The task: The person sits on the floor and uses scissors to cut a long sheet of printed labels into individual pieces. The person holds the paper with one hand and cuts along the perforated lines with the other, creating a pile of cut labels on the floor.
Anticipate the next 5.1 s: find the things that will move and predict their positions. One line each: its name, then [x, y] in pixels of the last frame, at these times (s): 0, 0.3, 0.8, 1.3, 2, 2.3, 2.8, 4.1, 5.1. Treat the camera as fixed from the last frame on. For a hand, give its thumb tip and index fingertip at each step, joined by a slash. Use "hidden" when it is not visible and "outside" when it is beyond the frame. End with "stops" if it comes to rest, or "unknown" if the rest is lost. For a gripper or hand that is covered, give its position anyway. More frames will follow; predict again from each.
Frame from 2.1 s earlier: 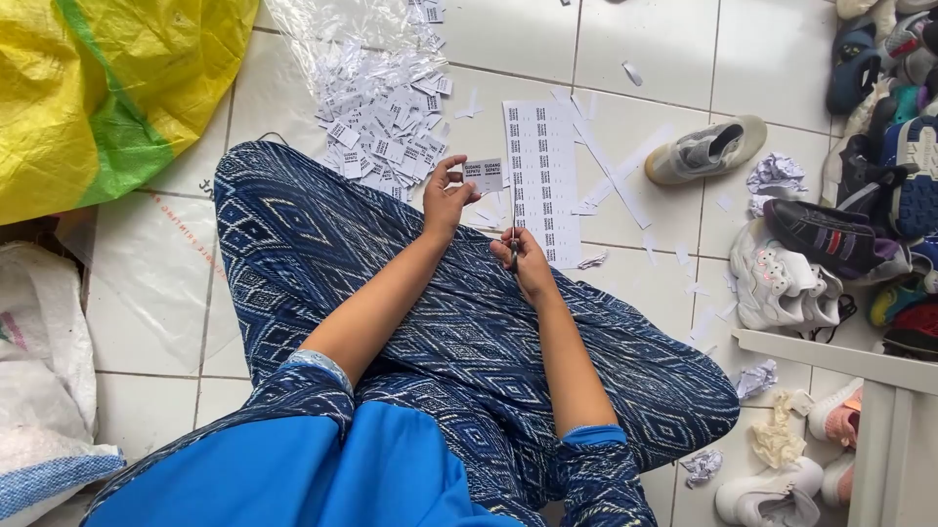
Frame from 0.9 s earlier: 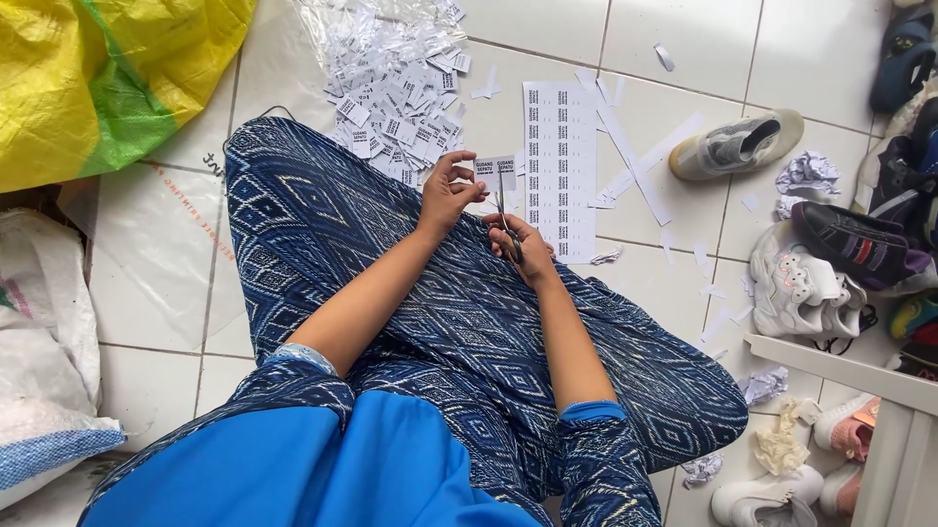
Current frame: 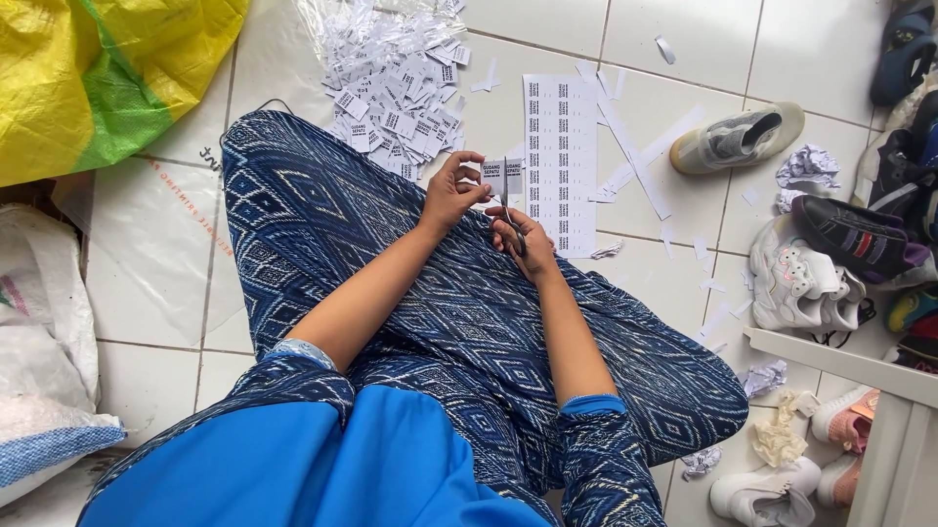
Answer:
black-handled scissors: [507, 215] [507, 216] [508, 217] [508, 218] [508, 219] [508, 219] [512, 217] [539, 209] [587, 223]
small printed label piece: [498, 176] [499, 176] [499, 177] [498, 175] [497, 176] [496, 177] [481, 165] hidden hidden
left hand: [490, 187]/[482, 158] [489, 187]/[482, 158] [489, 187]/[482, 158] [489, 187]/[482, 158] [489, 188]/[483, 158] [489, 188]/[483, 158] [479, 179]/[469, 152] [490, 200]/[501, 195] [483, 214]/[497, 193]
right hand: [493, 221]/[489, 211] [493, 221]/[488, 211] [492, 223]/[488, 214] [490, 226]/[490, 216] [486, 224]/[490, 223] [486, 224]/[493, 224] [488, 220]/[496, 221] [513, 207]/[522, 207] [555, 229]/[584, 232]

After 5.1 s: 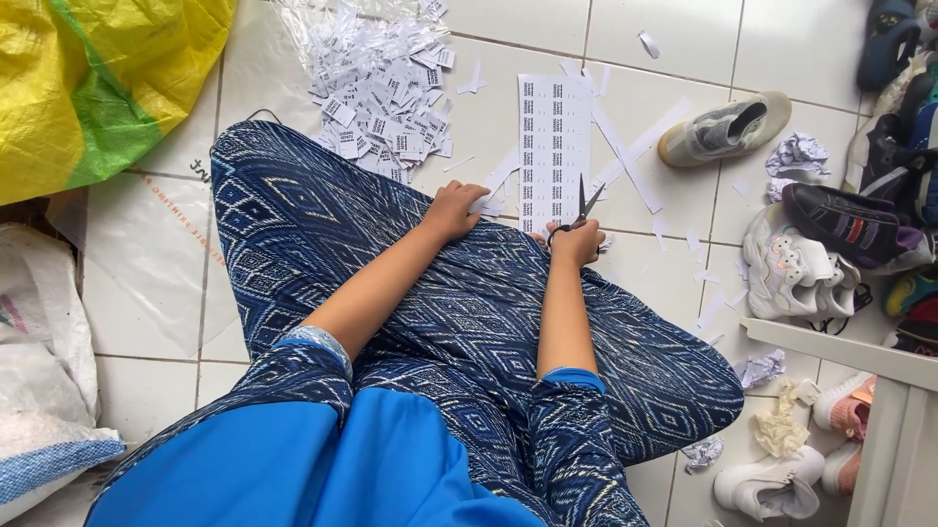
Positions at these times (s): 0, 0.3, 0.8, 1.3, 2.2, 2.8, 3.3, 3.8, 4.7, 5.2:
black-handled scissors: [580, 218] [579, 218] [608, 207] [559, 207] [554, 215] [551, 213] [550, 209] [551, 180] [519, 195] [544, 185]
long sheet of printed labels: [554, 155] [551, 153] [553, 126] [507, 140] [494, 93] [476, 111] [475, 119] [460, 127] [459, 91] [476, 100]
left hand: [477, 212]/[490, 192] [477, 214]/[489, 194] [485, 199]/[484, 169] [479, 196]/[475, 164] [465, 179]/[460, 155] [460, 172]/[453, 152] [461, 172]/[458, 154] [455, 181]/[451, 158] [462, 158]/[450, 128] [462, 153]/[453, 117]
right hand: [549, 225]/[578, 227] [549, 227]/[577, 225] [578, 200]/[599, 202] [532, 210]/[548, 205] [528, 209]/[543, 206] [522, 216]/[539, 200] [518, 219]/[538, 201] [516, 190]/[536, 179] [499, 196]/[512, 187] [526, 176]/[531, 177]

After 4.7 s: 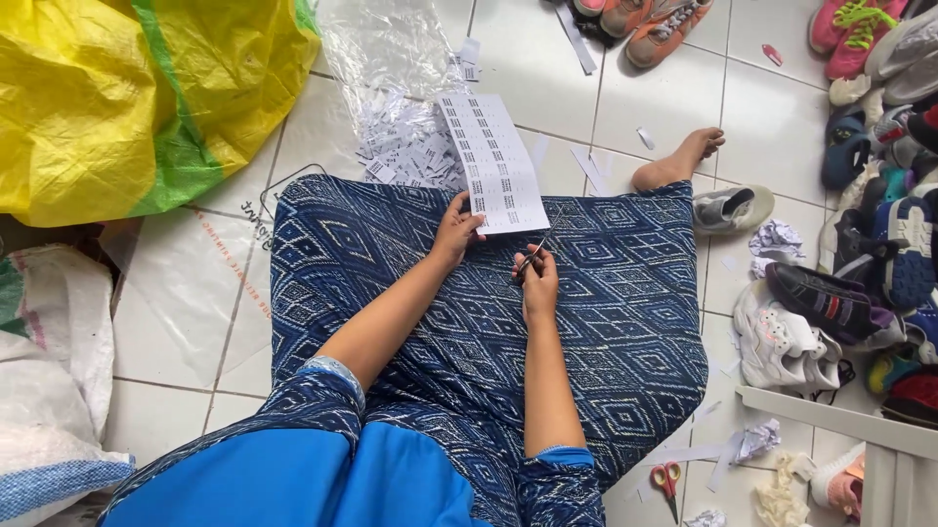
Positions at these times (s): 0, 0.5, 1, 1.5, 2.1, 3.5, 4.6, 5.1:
black-handled scissors: [533, 253] [558, 246] [576, 246] [557, 255] [581, 263] [633, 259] [595, 250] [566, 257]
long sheet of printed labels: [492, 161] [509, 169] [520, 221] [513, 188] [550, 165] [549, 127] [603, 86] [508, 141]
left hand: [484, 218]/[475, 192] [486, 213]/[480, 183] [502, 229]/[496, 199] [492, 234]/[481, 194] [490, 213]/[488, 188] [480, 282]/[503, 247] [521, 221]/[521, 170] [481, 210]/[471, 183]
right hand: [516, 253]/[527, 246] [542, 236]/[547, 237] [540, 252]/[564, 235] [529, 271]/[548, 240] [547, 265]/[573, 247] [590, 282]/[621, 247] [594, 244]/[581, 228] [550, 244]/[551, 250]

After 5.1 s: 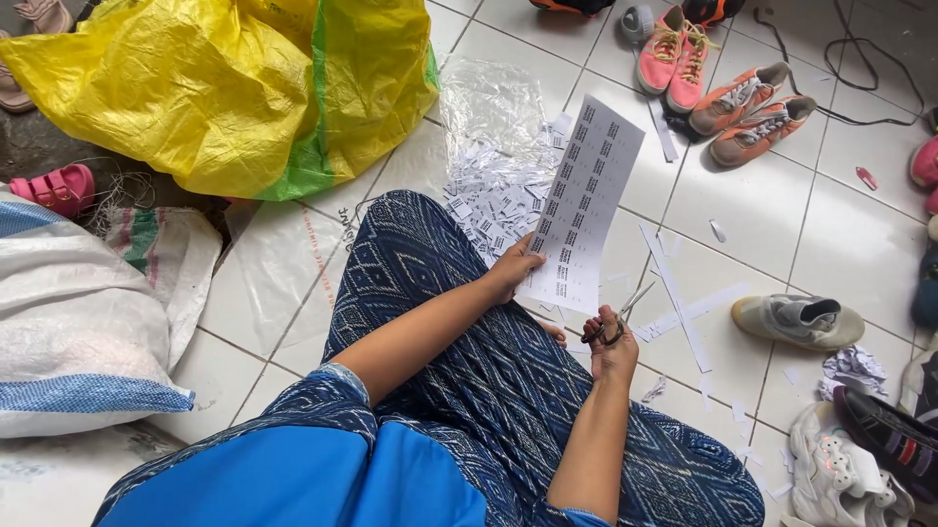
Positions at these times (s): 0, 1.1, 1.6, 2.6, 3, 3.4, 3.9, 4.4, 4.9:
black-handled scissors: [617, 322] [614, 318] [598, 317] [587, 314] [590, 315] [605, 315] [608, 316] [613, 321] [568, 323]
long sheet of printed labels: [583, 202] [570, 200] [561, 237] [582, 233] [590, 213] [583, 212] [573, 235] [589, 180] [565, 195]
left hand: [544, 257]/[540, 232] [536, 254]/[530, 232] [538, 259]/[535, 238] [544, 273]/[550, 249] [543, 264]/[547, 241] [543, 263]/[545, 239] [550, 262]/[555, 237] [545, 244]/[545, 219] [538, 232]/[535, 212]
right hand: [603, 305]/[603, 312] [592, 314]/[603, 309] [585, 308]/[590, 303] [563, 319]/[576, 299] [570, 316]/[586, 302] [578, 315]/[600, 304] [586, 314]/[605, 306] [588, 311]/[605, 314] [556, 317]/[553, 316]

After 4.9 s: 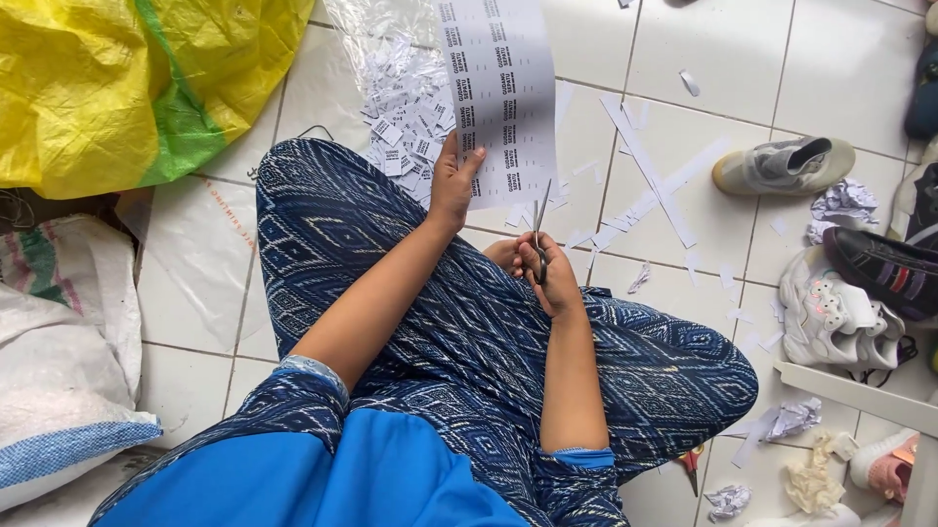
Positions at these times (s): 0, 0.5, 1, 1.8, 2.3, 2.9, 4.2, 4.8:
long sheet of printed labels: [503, 91] [512, 101] [516, 108] [513, 110] [514, 111] [513, 110] [516, 119] [522, 126]
left hand: [480, 146]/[473, 121] [487, 153]/[485, 129] [493, 158]/[492, 136] [489, 160]/[488, 138] [491, 159]/[488, 138] [488, 160]/[484, 138] [494, 168]/[490, 148] [508, 169]/[506, 146]
right hand: [521, 242]/[520, 240] [508, 253]/[499, 235] [513, 250]/[503, 233] [514, 249]/[503, 233] [514, 249]/[503, 232] [511, 251]/[506, 236] stops

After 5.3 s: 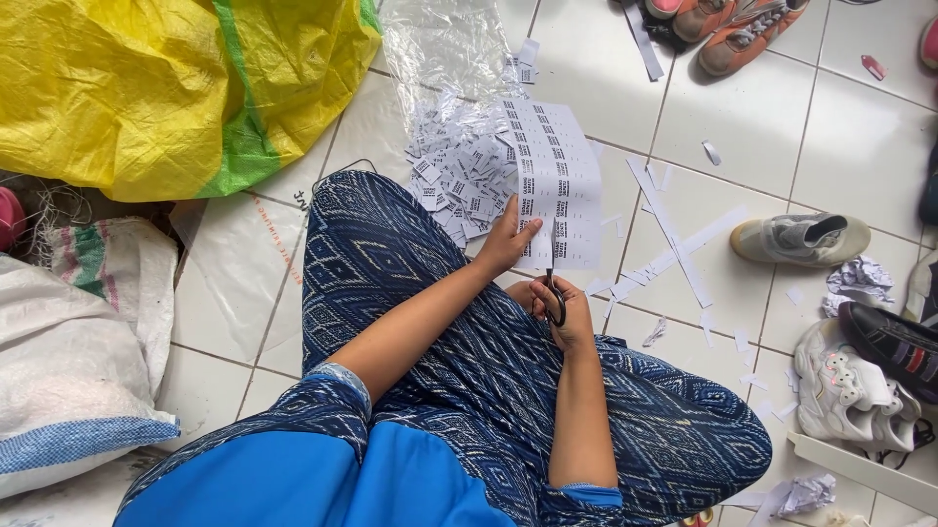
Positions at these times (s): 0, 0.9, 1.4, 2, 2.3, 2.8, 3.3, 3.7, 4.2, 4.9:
black-handled scissors: [551, 281] [550, 280] [550, 283] [549, 283] [550, 284] [551, 284] [549, 285] [548, 284] [563, 294] [633, 284]
long sheet of printed labels: [555, 179] [558, 187] [560, 182] [560, 186] [564, 192] [561, 192] [555, 199] [555, 197] [523, 180] [581, 231]
left hand: [538, 217]/[536, 199] [538, 218]/[523, 174] [538, 222]/[524, 176] [539, 223]/[525, 177] [541, 228]/[528, 180] [540, 228]/[530, 182] [540, 229]/[529, 182] [539, 229]/[528, 182] [522, 209]/[502, 169] [550, 254]/[557, 212]
right hand: [532, 281]/[533, 284] [530, 284]/[532, 287] [536, 282]/[531, 284] [533, 281]/[533, 286] [535, 278]/[532, 284] [533, 280]/[534, 286] [528, 281]/[533, 287] [532, 282]/[531, 286] [551, 313]/[544, 299] [593, 278]/[624, 265]

